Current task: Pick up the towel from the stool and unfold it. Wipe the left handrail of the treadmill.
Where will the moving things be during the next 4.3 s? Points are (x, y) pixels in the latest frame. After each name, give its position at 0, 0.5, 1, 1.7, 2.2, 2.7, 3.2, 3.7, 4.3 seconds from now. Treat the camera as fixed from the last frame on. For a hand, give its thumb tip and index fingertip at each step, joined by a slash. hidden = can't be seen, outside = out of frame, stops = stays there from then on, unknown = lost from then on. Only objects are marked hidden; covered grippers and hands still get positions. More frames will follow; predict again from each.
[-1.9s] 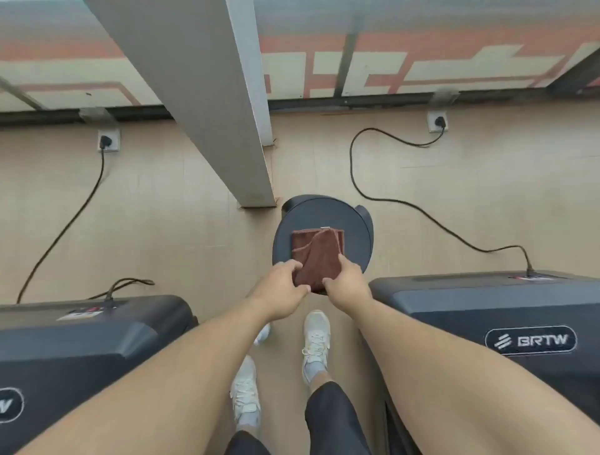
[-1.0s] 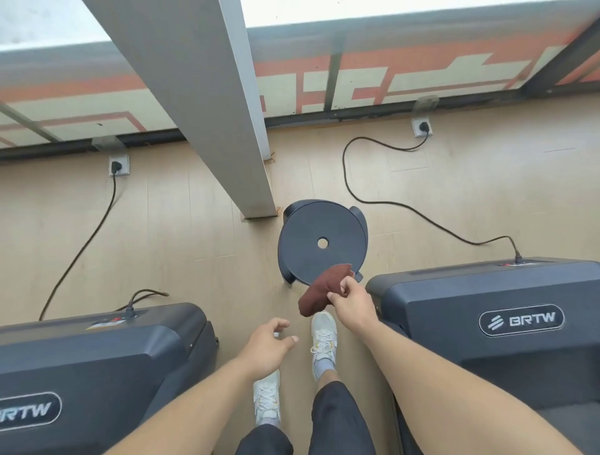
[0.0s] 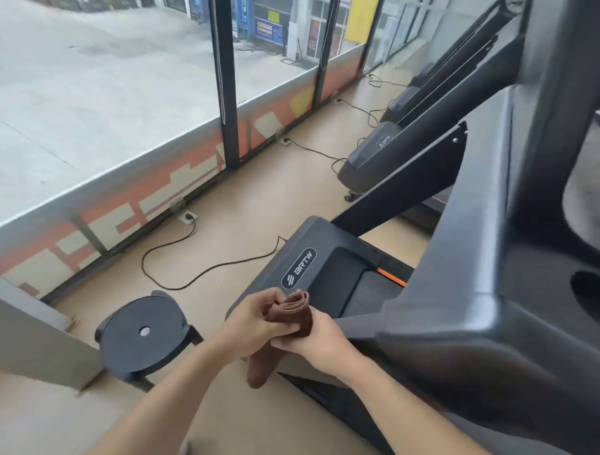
brown towel: (281, 333) (547, 360) (557, 347) outside outside outside outside outside outside
left hand: (299, 328)/(284, 316) (596, 290)/(537, 250) (504, 254)/(524, 241) (594, 286)/(589, 277) (557, 253)/(551, 239) (540, 260)/(531, 228) (553, 255)/(537, 203) (544, 260)/(537, 207) (552, 258)/(547, 204)
right hand: (274, 344)/(277, 314) (560, 315)/(547, 261) (557, 295)/(556, 247) (598, 340)/(553, 279) outside/(584, 315) outside outside outside outside/(588, 344)

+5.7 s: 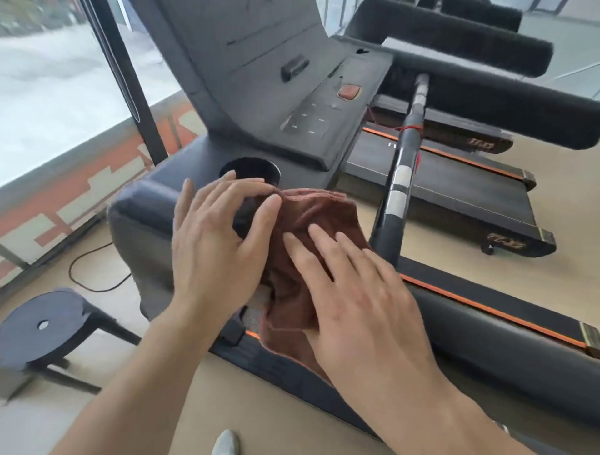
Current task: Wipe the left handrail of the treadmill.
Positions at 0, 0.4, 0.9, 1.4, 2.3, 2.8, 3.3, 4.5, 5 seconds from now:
brown towel: (305, 272) (351, 296) (265, 218) (459, 365) (390, 343) (246, 263) (361, 269) outside outside
left hand: (269, 195)/(275, 192) (257, 196)/(259, 179) (173, 231)/(201, 206) (423, 338)/(426, 302) (405, 411)/(363, 382) (244, 284)/(193, 264) (260, 215)/(265, 193) outside/(590, 338) outside
right hand: (299, 319)/(298, 242) (347, 330)/(349, 255) (220, 272)/(215, 211) (474, 421)/(465, 318) (392, 339)/(378, 270) (204, 226)/(205, 180) (347, 278)/(390, 280) outside outside/(589, 381)

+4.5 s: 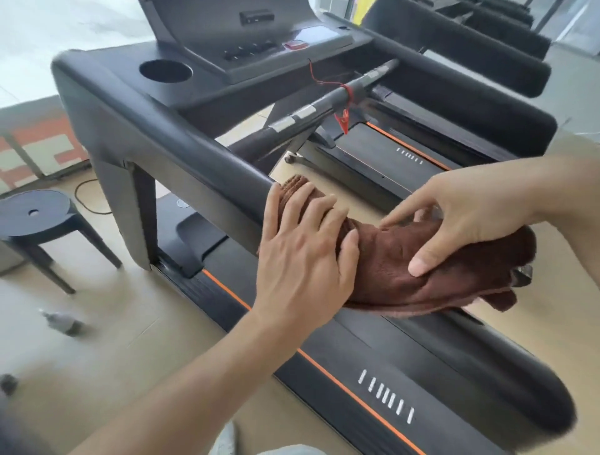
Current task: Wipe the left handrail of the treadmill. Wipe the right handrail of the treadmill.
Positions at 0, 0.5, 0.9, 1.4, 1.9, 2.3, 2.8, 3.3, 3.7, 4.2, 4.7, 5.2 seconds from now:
brown towel: (398, 258) (338, 269) (199, 170) (216, 173) (431, 307) (539, 394) (393, 289) (525, 372) (577, 433) (486, 322) (535, 194) (480, 131)
left hand: (347, 227)/(342, 210) (332, 282)/(293, 263) (228, 208)/(186, 185) (216, 151)/(185, 122) (437, 316)/(424, 275) (560, 412)/(533, 368) (399, 289)/(356, 246) (545, 385)/(526, 343) outside outside/(578, 322) (484, 185)/(511, 173) (500, 141)/(460, 129)
right hand: (404, 277)/(371, 232) (335, 260)/(321, 231) (205, 188)/(168, 158) (227, 164)/(205, 137) (432, 306)/(396, 290) (544, 386)/(499, 340) (398, 272)/(367, 273) (523, 352)/(497, 334) (557, 407)/(537, 392) (476, 296)/(480, 301) (569, 219)/(555, 191) (465, 85)/(447, 118)

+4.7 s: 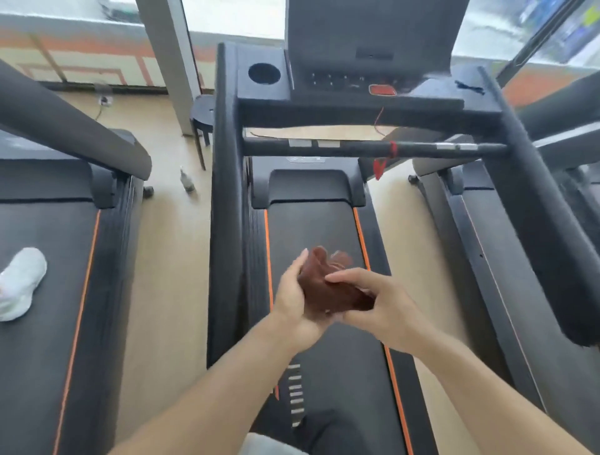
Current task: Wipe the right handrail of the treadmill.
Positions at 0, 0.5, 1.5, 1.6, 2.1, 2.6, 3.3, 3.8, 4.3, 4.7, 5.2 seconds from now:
brown towel: (330, 283) (362, 226) (271, 148) (281, 163) (284, 155) (323, 155) (349, 158) (278, 154) (271, 149) (311, 156) (350, 160)
left hand: (307, 252)/(338, 263) (354, 239)/(360, 217) (232, 112)/(214, 106) (238, 107)/(229, 99) (289, 188)/(264, 175) (338, 168)/(315, 158) (365, 181)/(350, 175) (295, 171)/(279, 168) (319, 174)/(300, 171) (349, 181)/(326, 180) (374, 178)/(358, 168)
right hand: (339, 318)/(324, 285) (374, 189)/(360, 204) (269, 161)/(276, 145) (266, 159)/(272, 145) (260, 160)/(259, 152) (306, 160)/(306, 156) (346, 159)/(338, 145) (248, 152)/(257, 144) (267, 143)/(251, 135) (312, 157)/(286, 132) (354, 163)/(340, 145)

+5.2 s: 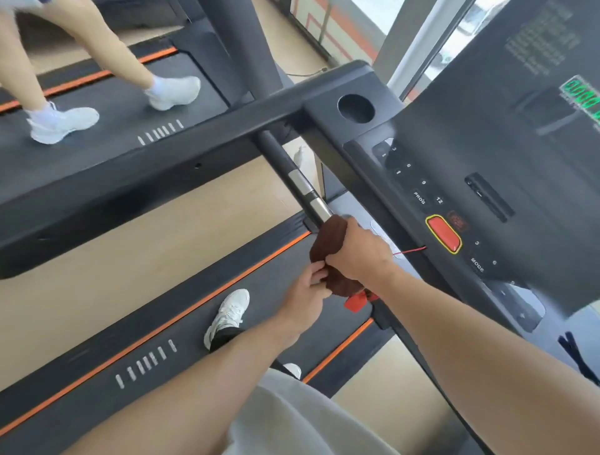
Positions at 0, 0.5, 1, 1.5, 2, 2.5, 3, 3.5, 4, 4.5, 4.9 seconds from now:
brown towel: (334, 251) (266, 169) (265, 147) (291, 189) (339, 256) (357, 262) (367, 307) (411, 397) (418, 327) (395, 331) (410, 339)
left hand: (323, 290)/(327, 265) (259, 220)/(259, 198) (256, 191)/(260, 175) (275, 194)/(281, 182) (331, 272)/(337, 268) (359, 240)/(368, 252) (393, 310)/(391, 311) (435, 375)/(445, 377) (398, 288)/(402, 284) (389, 284)/(383, 275) (386, 280)/(388, 272)
right hand: (330, 256)/(345, 230) (262, 150)/(283, 156) (264, 123)/(280, 126) (280, 194)/(293, 177) (343, 276)/(351, 239) (341, 291)/(352, 236) (408, 303)/(383, 309) (435, 391)/(401, 359) (441, 333)/(478, 341) (374, 314)/(391, 301) (380, 310)/(394, 290)

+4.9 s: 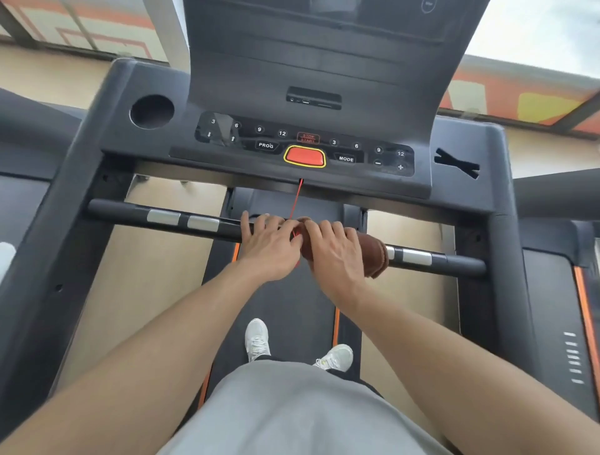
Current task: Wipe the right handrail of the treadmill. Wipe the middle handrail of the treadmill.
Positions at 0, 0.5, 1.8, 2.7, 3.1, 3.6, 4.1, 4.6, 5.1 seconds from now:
brown towel: (349, 251) (343, 250) (349, 247) (438, 260) (389, 258) (447, 256) (461, 405) outside outside
left hand: (296, 230)/(296, 220) (297, 230)/(297, 223) (307, 227)/(299, 211) (355, 254)/(345, 225) (353, 225)/(354, 211) (382, 240)/(384, 233) (463, 451)/(473, 373) outside outside
right hand: (315, 251)/(311, 228) (314, 261)/(317, 230) (319, 261)/(324, 239) (445, 276)/(441, 255) (367, 270)/(362, 238) (449, 278)/(448, 244) (463, 402)/(472, 371) outside outside

